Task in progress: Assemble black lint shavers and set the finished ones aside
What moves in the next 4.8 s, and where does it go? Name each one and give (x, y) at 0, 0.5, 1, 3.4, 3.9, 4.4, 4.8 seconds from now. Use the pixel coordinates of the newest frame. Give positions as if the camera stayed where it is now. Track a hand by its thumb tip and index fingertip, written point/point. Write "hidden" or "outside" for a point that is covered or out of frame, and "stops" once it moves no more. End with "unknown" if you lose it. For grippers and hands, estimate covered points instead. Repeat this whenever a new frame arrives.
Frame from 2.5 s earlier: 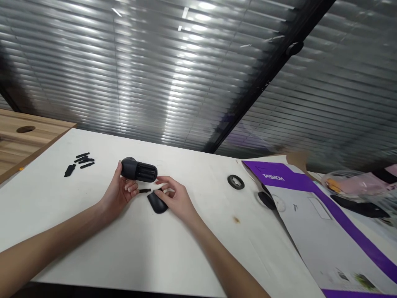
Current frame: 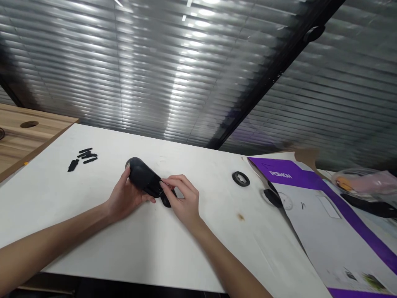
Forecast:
black lint shaver body: (143, 176) (144, 177) (144, 178) (134, 169) (136, 169) (136, 170) (140, 172)
black battery cover: (167, 199) (167, 199) (167, 199) (168, 192) (169, 189) (170, 185) (161, 187)
left hand: (135, 162)/(153, 172) (134, 162)/(153, 173) (132, 160)/(154, 175) (115, 153)/(142, 157) (116, 153)/(141, 160) (116, 153)/(142, 161) (123, 155)/(151, 165)
right hand: (164, 182)/(159, 183) (163, 184)/(157, 186) (157, 184)/(157, 180) (153, 193)/(155, 175) (164, 193)/(165, 187) (165, 190)/(162, 175) (156, 192)/(155, 169)

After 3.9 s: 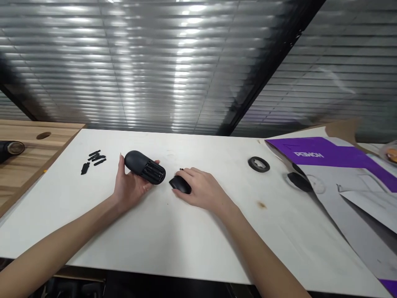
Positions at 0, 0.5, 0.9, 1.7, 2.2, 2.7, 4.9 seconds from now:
black lint shaver body: (145, 167) (145, 168) (149, 170) (157, 174) (159, 175) (158, 173) (155, 183)
black battery cover: (180, 184) (179, 179) (170, 182) (168, 183) (168, 183) (166, 182) hidden
left hand: (123, 154)/(148, 158) (123, 153)/(149, 158) (129, 155)/(158, 161) (143, 159)/(167, 170) (146, 160)/(171, 171) (144, 158)/(169, 168) unknown
right hand: (175, 188)/(176, 182) (175, 185)/(171, 170) (167, 187)/(162, 164) (162, 187)/(162, 161) (158, 186)/(160, 165) (154, 189)/(160, 164) (168, 173)/(160, 162)

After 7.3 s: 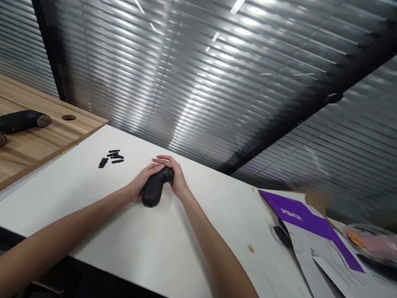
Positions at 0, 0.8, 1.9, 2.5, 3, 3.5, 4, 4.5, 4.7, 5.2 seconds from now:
black lint shaver body: (156, 185) (155, 184) (145, 184) (144, 182) (146, 174) (147, 170) (151, 159) stops
black ring cap: (171, 174) (166, 173) (157, 174) (163, 171) (164, 167) (169, 165) (175, 158) (176, 162) stops
left hand: (164, 163)/(163, 168) (158, 161)/(163, 176) (155, 163)/(158, 178) (153, 159)/(156, 177) (154, 159)/(148, 159) (152, 157)/(149, 157) (153, 168)/(151, 158) (153, 170)/(155, 159) (154, 171)/(156, 157) (155, 172)/(157, 156)
right hand: (165, 164)/(157, 159) (159, 157)/(151, 166) (156, 164)/(146, 162) (156, 158)/(147, 150) (161, 157)/(157, 169) (163, 157)/(157, 162) (168, 154)/(163, 150) (167, 154)/(163, 158) stops

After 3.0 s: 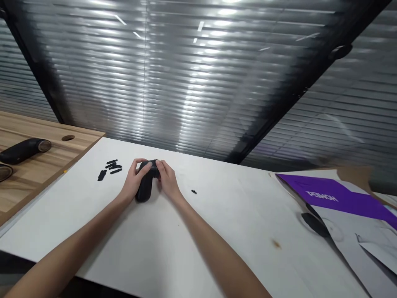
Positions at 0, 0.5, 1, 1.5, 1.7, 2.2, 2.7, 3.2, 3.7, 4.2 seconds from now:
black lint shaver body: (146, 179) (146, 175) (149, 163) stops
black ring cap: (157, 169) (158, 166) (162, 158) stops
left hand: (151, 162)/(147, 163) (149, 161)/(147, 162) (152, 172)/(150, 162) (152, 174)/(153, 163) (153, 175)/(154, 160) (154, 176)/(154, 159) (154, 171)/(153, 160) stops
right hand: (158, 159)/(157, 172) (159, 159)/(156, 165) (164, 155)/(160, 152) (164, 155)/(161, 160) (164, 155)/(163, 161) (167, 154)/(163, 160) (167, 154)/(162, 160) (163, 156)/(161, 156) (166, 155)/(161, 159) (164, 156)/(160, 155)

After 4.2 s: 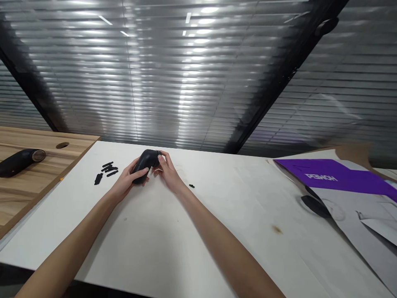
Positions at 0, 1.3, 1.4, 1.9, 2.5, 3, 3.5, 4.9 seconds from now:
left hand: (149, 169)/(149, 159) (148, 167)/(148, 158) (148, 167)/(148, 159) (147, 166)/(148, 162) (145, 162)/(147, 165) (149, 167)/(150, 164) (150, 168)/(149, 159) (141, 171)/(145, 167)

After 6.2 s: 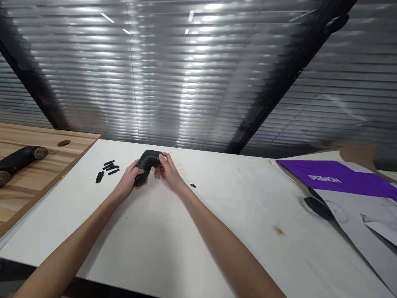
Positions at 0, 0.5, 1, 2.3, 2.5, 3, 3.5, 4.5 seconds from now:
black lint shaver body: (146, 164) (146, 163) (147, 163) (148, 163) (150, 165) (153, 169) (154, 169) (148, 163)
left hand: (143, 170)/(146, 168) (150, 175)/(147, 168) (150, 176)/(149, 165) (154, 172)/(147, 155) (158, 183)/(143, 150) (158, 189)/(149, 154) (159, 188)/(151, 155) (150, 178)/(144, 150)
right hand: (159, 153)/(157, 157) (159, 153)/(158, 158) (160, 153)/(158, 157) (161, 152)/(163, 157) (163, 151)/(161, 155) (145, 176)/(156, 149) (148, 171)/(161, 155) (158, 154)/(159, 157)

